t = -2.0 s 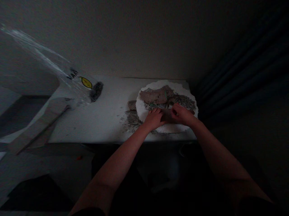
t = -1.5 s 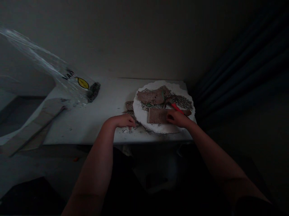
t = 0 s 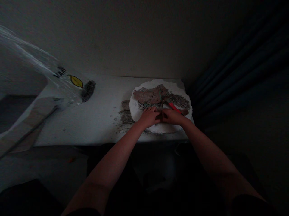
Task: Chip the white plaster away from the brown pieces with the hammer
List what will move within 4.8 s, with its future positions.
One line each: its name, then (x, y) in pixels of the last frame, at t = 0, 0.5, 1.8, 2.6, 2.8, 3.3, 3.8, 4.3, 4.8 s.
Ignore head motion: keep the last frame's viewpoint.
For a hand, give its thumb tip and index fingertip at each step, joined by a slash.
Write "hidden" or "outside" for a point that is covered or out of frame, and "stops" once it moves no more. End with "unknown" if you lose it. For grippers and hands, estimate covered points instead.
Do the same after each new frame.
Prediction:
red-handled hammer: (175, 108) (175, 108) (175, 108) (177, 112) (177, 111) (177, 111) (177, 110) (190, 128) (183, 150)
left hand: (160, 121)/(159, 116) (161, 121)/(159, 115) (125, 125)/(125, 127) (159, 117)/(158, 119) stops
right hand: (162, 120)/(163, 118) (165, 117)/(164, 118) (170, 111)/(171, 112) (179, 118)/(180, 111) (179, 117)/(179, 111) (178, 117)/(179, 112) (179, 115)/(180, 113) (188, 132)/(186, 129) (181, 164)/(178, 155)

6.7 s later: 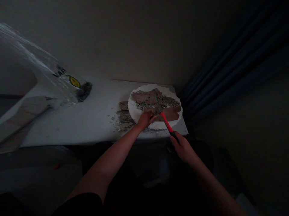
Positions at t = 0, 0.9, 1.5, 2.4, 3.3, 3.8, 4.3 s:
red-handled hammer: (168, 125) (164, 126) (164, 128) (184, 128) stops
left hand: (156, 116)/(154, 118) (155, 121)/(154, 113) (156, 123)/(156, 109) (125, 127)/(127, 127) (138, 116)/(140, 113) (156, 115)/(154, 116) (157, 115)/(155, 117)
right hand: (171, 137)/(169, 136) (168, 137)/(166, 138) (167, 139)/(166, 139) (183, 139)/(183, 140) stops

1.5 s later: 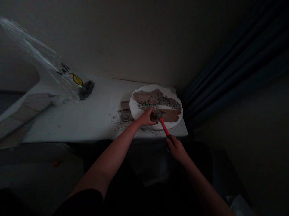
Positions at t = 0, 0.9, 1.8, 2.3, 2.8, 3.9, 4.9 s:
red-handled hammer: (165, 128) (184, 129) (183, 128) (183, 127) (184, 128) (184, 128) (176, 123)
left hand: (157, 123)/(157, 110) (126, 127)/(128, 126) (140, 116)/(141, 113) (157, 115)/(155, 117) stops
right hand: (168, 139)/(166, 139) (183, 139)/(183, 141) (183, 139)/(182, 141) (184, 139)/(183, 140) (184, 139)/(183, 141) (183, 139)/(184, 141) (179, 137)/(175, 138)

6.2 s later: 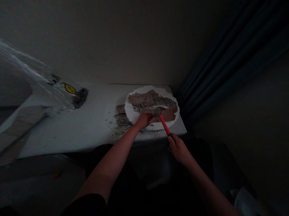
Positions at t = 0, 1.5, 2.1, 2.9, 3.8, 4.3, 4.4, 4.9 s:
red-handled hammer: (165, 125) (173, 132) (175, 130) (175, 130) (175, 131) (175, 131) (175, 131) (175, 124)
left hand: (154, 118)/(152, 120) (133, 128)/(132, 125) (143, 111)/(144, 109) (157, 114)/(156, 115) stops
right hand: (169, 136)/(167, 138) (176, 143)/(174, 144) (178, 142)/(175, 144) (178, 142)/(176, 144) (178, 142)/(176, 144) (178, 142)/(176, 143) (178, 142)/(176, 143) (178, 138)/(175, 139)

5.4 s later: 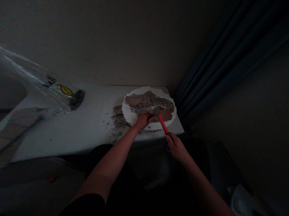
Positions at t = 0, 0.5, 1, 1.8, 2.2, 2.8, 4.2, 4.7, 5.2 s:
red-handled hammer: (163, 125) (165, 124) (166, 122) (160, 127) (163, 127) (172, 127) stops
left hand: (154, 118)/(152, 118) (153, 118)/(151, 119) (153, 118)/(152, 119) (146, 115)/(149, 111) (145, 116)/(149, 113) (114, 119)/(114, 118) (153, 115)/(153, 117) stops
right hand: (167, 136)/(165, 139) (167, 136)/(165, 138) (168, 135)/(165, 135) (164, 139)/(162, 139) (165, 138)/(163, 137) (173, 136)/(171, 137) stops

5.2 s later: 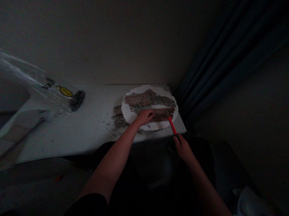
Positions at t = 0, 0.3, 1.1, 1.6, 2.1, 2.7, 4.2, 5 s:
red-handled hammer: (173, 127) (173, 124) (166, 126) (165, 124) (166, 125) (164, 126) (162, 128) (174, 126)
left hand: (154, 115)/(153, 118) (155, 117)/(154, 117) (155, 117)/(153, 118) (155, 118)/(153, 118) (155, 118)/(153, 118) (155, 118)/(154, 118) (146, 118)/(152, 113) (119, 125)/(119, 125)
right hand: (174, 137)/(173, 135) (175, 136)/(172, 134) (169, 138)/(166, 138) (168, 137)/(166, 138) (169, 138)/(167, 138) (168, 138)/(166, 137) (165, 141)/(164, 139) (175, 135)/(174, 137)

